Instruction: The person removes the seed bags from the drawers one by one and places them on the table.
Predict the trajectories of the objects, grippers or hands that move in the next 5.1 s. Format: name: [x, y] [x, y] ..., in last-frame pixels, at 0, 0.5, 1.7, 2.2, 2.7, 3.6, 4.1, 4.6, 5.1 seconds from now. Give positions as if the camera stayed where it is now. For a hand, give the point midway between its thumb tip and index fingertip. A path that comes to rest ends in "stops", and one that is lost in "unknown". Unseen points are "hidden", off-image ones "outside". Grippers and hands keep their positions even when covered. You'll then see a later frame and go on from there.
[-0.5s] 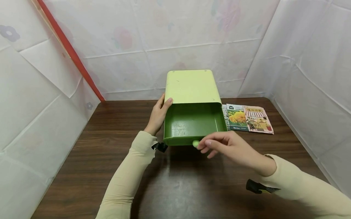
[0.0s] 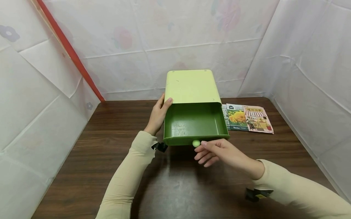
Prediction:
green plastic drawer with round knob: [196, 125] [196, 125] [197, 122] [196, 117] [195, 113] [194, 107] stops
right hand: [193, 149] [190, 147] [190, 137] [188, 127] [187, 117] [186, 112] [187, 121] [185, 126] [185, 124]

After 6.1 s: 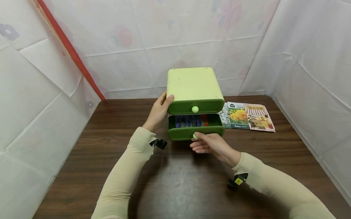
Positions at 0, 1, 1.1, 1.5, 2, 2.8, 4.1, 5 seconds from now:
green plastic drawer with round knob: [196, 128] [198, 135] stops
purple lavender seed packet: [188, 122] [188, 122] [188, 122] [188, 122] [188, 122] [188, 122] [187, 132] [185, 132]
right hand: [189, 137] [190, 155] [190, 156] [190, 157] [193, 165] [198, 129] [188, 130] [193, 121]

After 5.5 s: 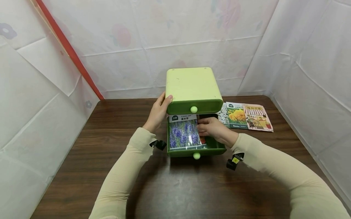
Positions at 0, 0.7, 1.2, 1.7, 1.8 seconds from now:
purple lavender seed packet: [184, 132] [186, 132] [192, 132] [205, 141] hidden
right hand: [193, 124] [193, 127] [200, 126] [213, 133] unknown

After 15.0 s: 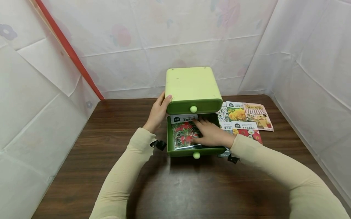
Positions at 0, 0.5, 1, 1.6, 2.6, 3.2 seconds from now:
red balsam flower seed packet: [186, 132] [184, 132] [184, 132] [185, 131] [195, 131] [208, 139]
right hand: [187, 129] [190, 122] [193, 122] [193, 124] [203, 123] [214, 128]

